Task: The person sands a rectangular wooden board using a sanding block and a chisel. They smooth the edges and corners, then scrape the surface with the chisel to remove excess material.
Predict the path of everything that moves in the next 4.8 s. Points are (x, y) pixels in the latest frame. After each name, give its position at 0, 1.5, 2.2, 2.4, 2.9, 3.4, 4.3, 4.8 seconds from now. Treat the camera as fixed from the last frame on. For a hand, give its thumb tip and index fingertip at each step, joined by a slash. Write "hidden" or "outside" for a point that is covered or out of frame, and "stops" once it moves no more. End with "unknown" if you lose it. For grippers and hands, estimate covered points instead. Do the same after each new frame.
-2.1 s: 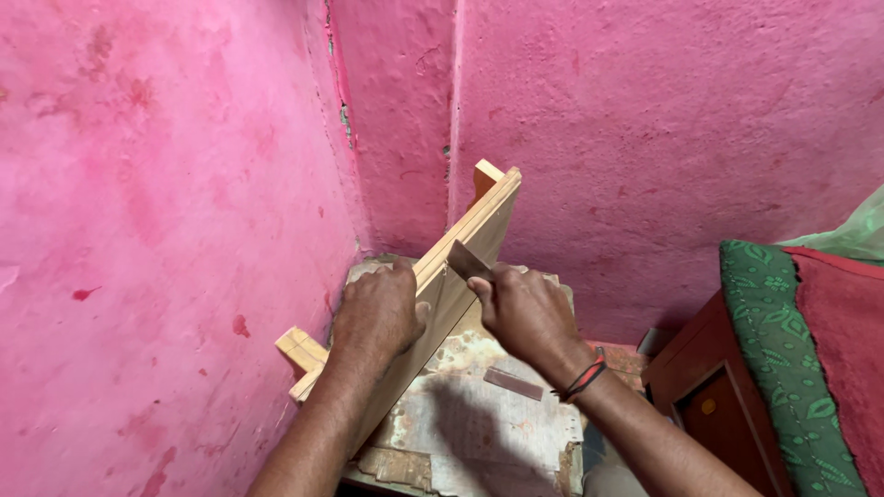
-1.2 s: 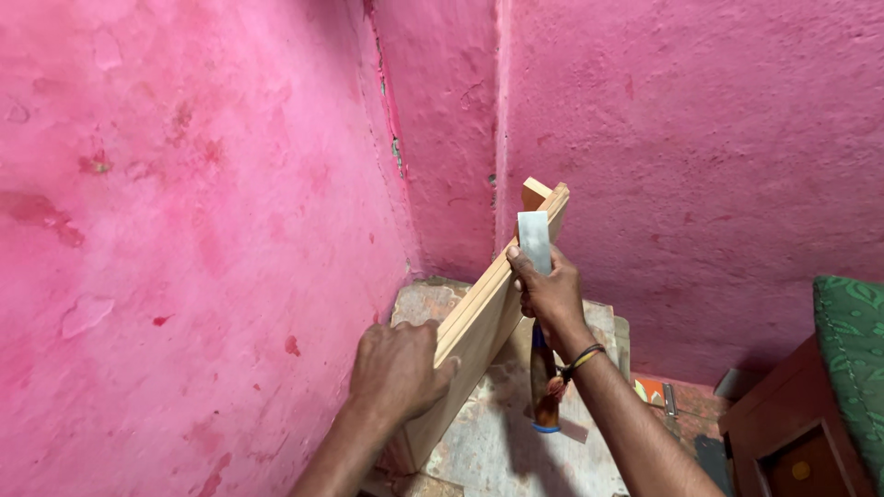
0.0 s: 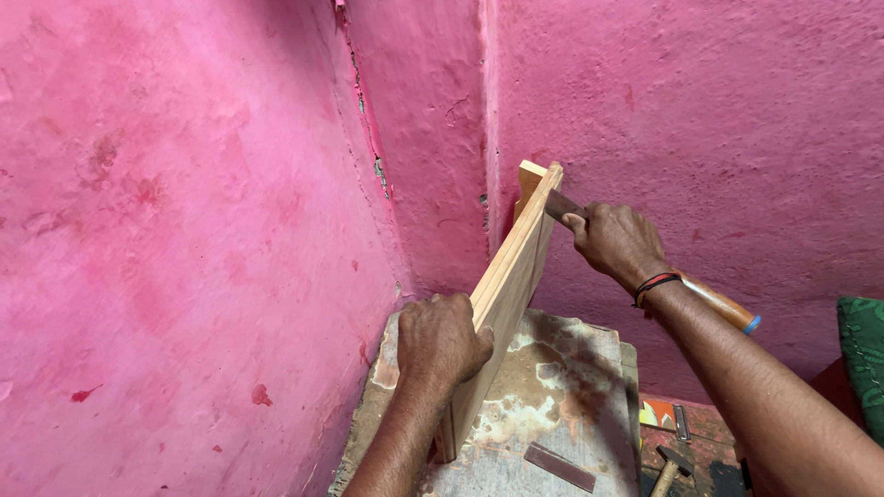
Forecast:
wooden board with legs: (507, 297) (499, 303) (488, 304) (484, 307) (479, 312) (477, 318) (475, 310) (473, 310)
chisel with wooden handle: (649, 264) (585, 246) (648, 268) (644, 270) (548, 239) (527, 280) (499, 330) (487, 351)
left hand: (485, 338)/(457, 322) (480, 328)/(465, 306) (418, 320)/(424, 310) (407, 322)/(425, 325) (403, 323)/(421, 327) (400, 324)/(423, 327) (393, 325)/(422, 324) (391, 328)/(422, 327)
right hand: (570, 219)/(586, 230) (578, 247)/(594, 260) (559, 226)/(573, 233) (558, 225)/(575, 237) (545, 245)/(567, 264) (522, 290)/(551, 309) (495, 345)/(527, 360) (483, 366)/(515, 376)

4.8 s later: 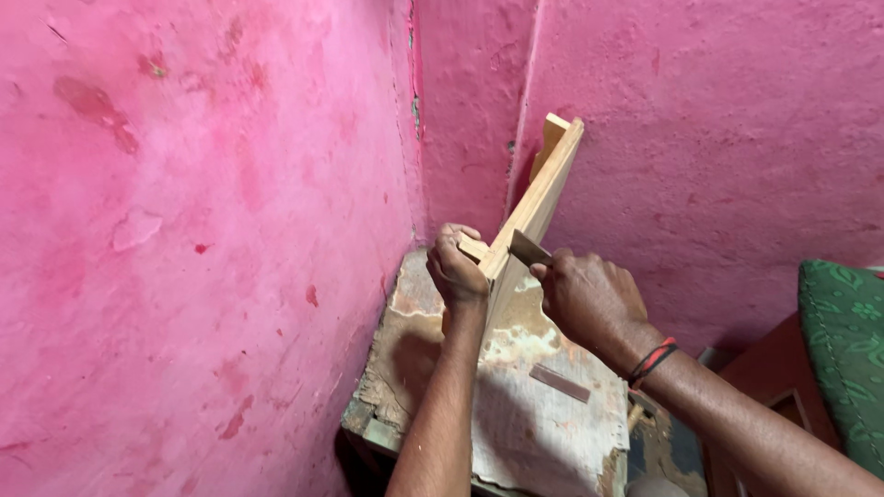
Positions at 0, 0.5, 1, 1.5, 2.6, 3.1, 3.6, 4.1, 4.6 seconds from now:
chisel with wooden handle: (539, 257) (527, 287) (573, 225) (654, 271) (548, 248) (531, 272) (630, 379) (576, 226) (660, 259)
right hand: (536, 267)/(559, 281) (524, 298)/(555, 313) (571, 233)/(582, 243) (559, 226)/(576, 236) (544, 265)/(565, 283) (527, 285)/(557, 300) (523, 305)/(549, 317) (573, 237)/(587, 246) (566, 215)/(585, 229)

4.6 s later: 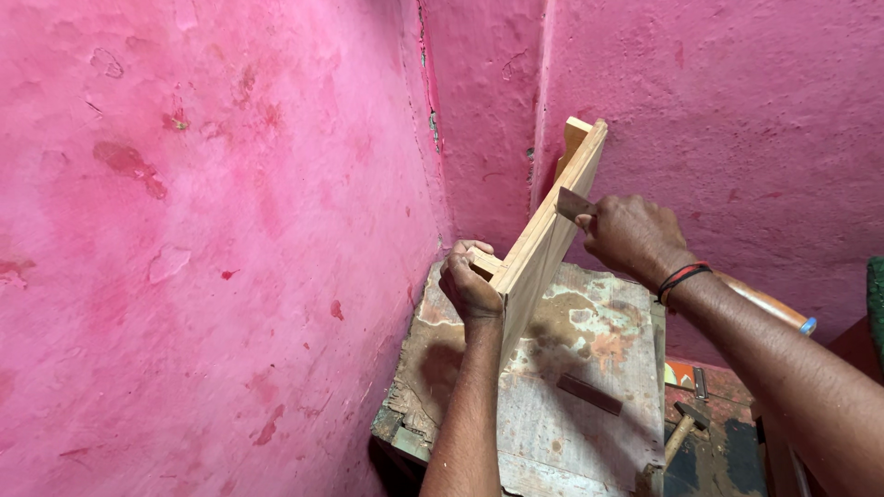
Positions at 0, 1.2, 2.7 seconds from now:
chisel with wooden handle: (684, 264) (583, 211) (582, 206)

